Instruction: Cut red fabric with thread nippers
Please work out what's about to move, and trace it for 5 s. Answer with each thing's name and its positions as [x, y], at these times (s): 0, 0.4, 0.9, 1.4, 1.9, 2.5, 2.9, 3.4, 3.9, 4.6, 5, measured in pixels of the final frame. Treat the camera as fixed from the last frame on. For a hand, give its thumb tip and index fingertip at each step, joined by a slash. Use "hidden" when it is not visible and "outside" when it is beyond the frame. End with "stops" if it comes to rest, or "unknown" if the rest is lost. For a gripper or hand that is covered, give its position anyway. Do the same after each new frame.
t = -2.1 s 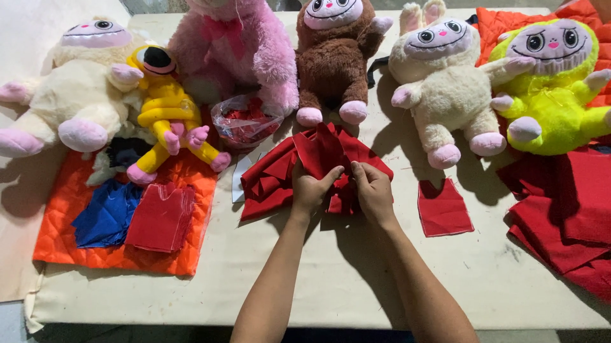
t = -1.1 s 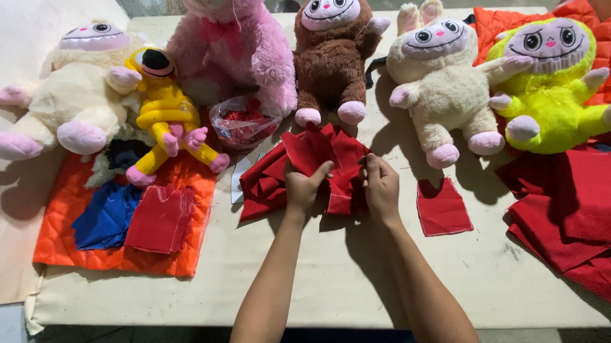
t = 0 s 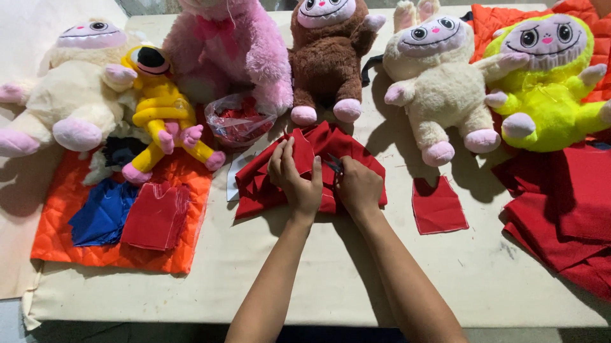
black thread nippers: [335, 166] [359, 168] [367, 165] [355, 166] [355, 167] [384, 153] [459, 182] [460, 192] [461, 191] [459, 189] [378, 192]
small red vest-shaped fabric cutout: [304, 152] [306, 148] [306, 148] [306, 148] [323, 153] [348, 163] [429, 198] [433, 206] [432, 206] [431, 208] [440, 211]
left hand: [317, 157]/[294, 139] [338, 163]/[330, 148] [341, 164]/[340, 163] [252, 109]/[248, 96] [311, 157]/[313, 149] [324, 165]/[329, 155] [329, 163]/[333, 157] [331, 166]/[335, 162] [332, 167]/[336, 162] [334, 167]/[339, 163] [308, 154]/[315, 151]
right hand: [341, 175]/[343, 167] [345, 161]/[344, 157] [340, 164]/[342, 160] [338, 166]/[336, 162] [339, 162]/[342, 150] [362, 151]/[366, 148] [436, 182]/[440, 186] [440, 197]/[449, 199] [439, 197]/[453, 202] [444, 189]/[459, 178] [375, 202]/[378, 190]

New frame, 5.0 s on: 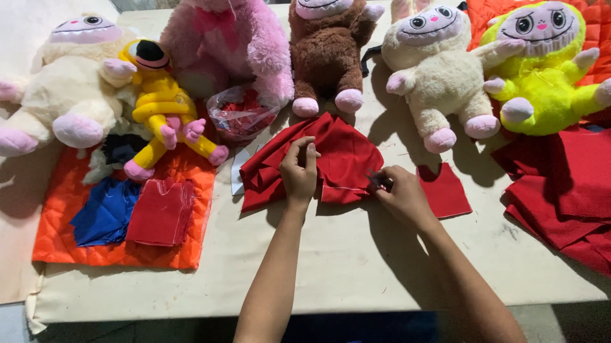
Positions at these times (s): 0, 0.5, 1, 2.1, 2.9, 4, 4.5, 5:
large red fabric with chalk outlines: [313, 162] [309, 158] [314, 158] [319, 157] [302, 149] [326, 129] [299, 153] [291, 153]
black thread nippers: [378, 180] [395, 138] [394, 143] [395, 138] [372, 165] [414, 100] [384, 127] [364, 113]
left hand: [309, 144]/[315, 141] [341, 172]/[334, 189] [343, 164]/[342, 155] [340, 180]/[337, 174] [331, 153]/[338, 152] [329, 114]/[305, 92] [314, 141]/[305, 121] [319, 148]/[325, 130]
right hand: [376, 190]/[378, 179] [377, 133]/[378, 150] [370, 147]/[375, 139] [371, 140]/[375, 138] [355, 164]/[338, 148] [385, 89]/[386, 92] [378, 121]/[374, 118] [352, 115]/[345, 111]

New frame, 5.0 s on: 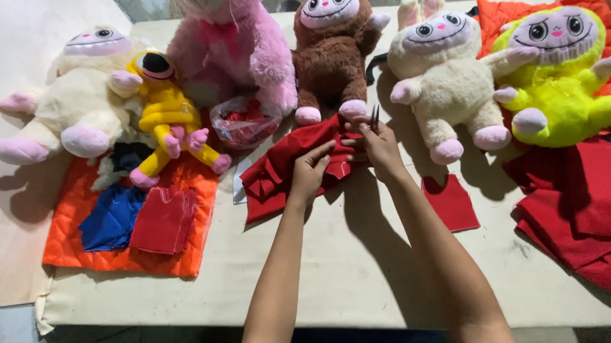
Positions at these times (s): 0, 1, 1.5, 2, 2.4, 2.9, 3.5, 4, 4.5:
large red fabric with chalk outlines: [298, 164] [306, 162] stops
black thread nippers: [374, 122] [357, 179] [357, 179] [356, 179] [357, 178] [357, 177] [357, 176] [358, 175] [362, 173]
left hand: [328, 157]/[334, 139] [345, 164]/[323, 126] [346, 166]/[324, 125] [347, 166]/[323, 124] [350, 167]/[326, 123] [346, 163]/[327, 126] [350, 165]/[327, 126] [353, 166]/[330, 126] [362, 168]/[334, 129]
right hand: [362, 123]/[355, 120] [358, 174]/[349, 180] [357, 171]/[349, 182] [357, 171]/[348, 181] [358, 170]/[350, 176] [358, 170]/[350, 176] [359, 170]/[351, 177] [360, 170]/[352, 177] [365, 166]/[356, 174]

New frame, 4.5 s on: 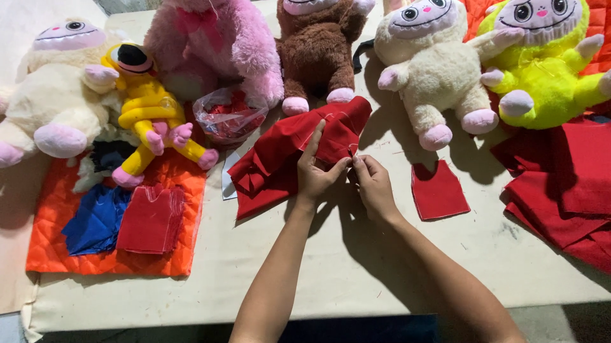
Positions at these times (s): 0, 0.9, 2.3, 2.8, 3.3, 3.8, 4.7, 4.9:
black thread nippers: [352, 164] [354, 164] [357, 172] [346, 180] [353, 178] [355, 172] [348, 177] [347, 176]
left hand: [352, 158]/[323, 119] [353, 158]/[321, 118] [321, 149]/[323, 132] [324, 160]/[318, 146] [327, 160]/[322, 147] [329, 157]/[324, 140] [333, 160]/[327, 137] [337, 163]/[331, 139]
right hand: [356, 157]/[347, 165] [356, 157]/[348, 165] [343, 180]/[344, 139] [327, 189]/[330, 143] [339, 179]/[338, 143] [347, 176]/[350, 158] [349, 167]/[340, 171] [347, 167]/[338, 171]

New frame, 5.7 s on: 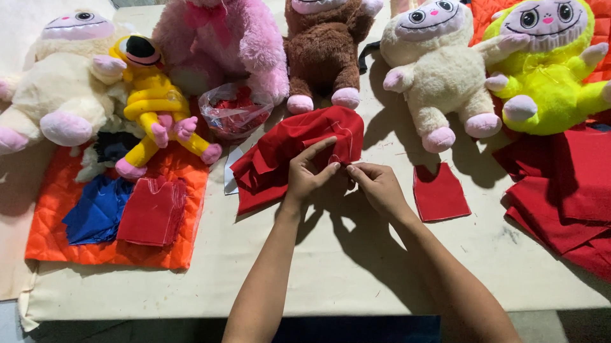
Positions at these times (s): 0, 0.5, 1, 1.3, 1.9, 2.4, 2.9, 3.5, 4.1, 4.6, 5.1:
black thread nippers: [349, 177] [349, 177] [348, 178] [348, 177] [350, 187] [351, 193] [351, 193] [370, 174] [362, 170] [366, 168] [364, 178]
left hand: [340, 164]/[333, 136] [341, 168]/[332, 137] [341, 170]/[334, 139] [342, 174]/[338, 142] [338, 187]/[342, 155] [336, 196]/[346, 166] [336, 201]/[347, 167] [337, 195]/[342, 156] [285, 130]/[286, 120] [320, 139]/[319, 192] [311, 146]/[306, 152]
right hand: [350, 168]/[342, 171] [349, 167]/[340, 171] [349, 166]/[340, 172] [348, 167]/[340, 170] [345, 176]/[338, 183] [345, 184]/[344, 196] [345, 185]/[345, 198] [340, 182]/[350, 158] [353, 169]/[348, 156] [358, 166]/[356, 152] [360, 162]/[356, 158]

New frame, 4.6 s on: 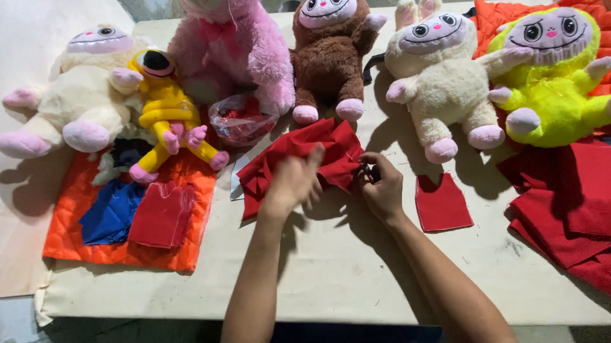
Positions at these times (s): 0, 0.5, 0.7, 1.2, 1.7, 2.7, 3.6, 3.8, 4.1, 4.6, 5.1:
large red fabric with chalk outlines: [304, 162] [304, 164] [309, 160] [313, 163] [312, 163] [315, 163] [316, 162] [319, 154] [313, 154] stops
black thread nippers: [370, 173] [367, 182] [387, 171] [397, 160] [414, 156] [401, 162] [401, 170] [407, 145] [401, 108] [396, 116] [356, 152]
left hand: [323, 144]/[322, 195] [316, 151]/[311, 157] [310, 144]/[325, 144] [347, 174]/[343, 167] [351, 171]/[340, 160] [372, 175]/[361, 165] [359, 168]/[322, 145] [353, 152]/[292, 134] [334, 127]/[335, 105] [349, 145]/[354, 119] [336, 123]/[325, 105]
right hand: [362, 171]/[360, 158] [364, 168]/[360, 163] [384, 156]/[381, 145] [370, 161]/[375, 153] [395, 149]/[390, 153] [376, 158]/[379, 163] [391, 166]/[380, 172] [381, 138]/[383, 143] [371, 116]/[373, 117] [370, 128]/[371, 131] [358, 139]/[356, 172]

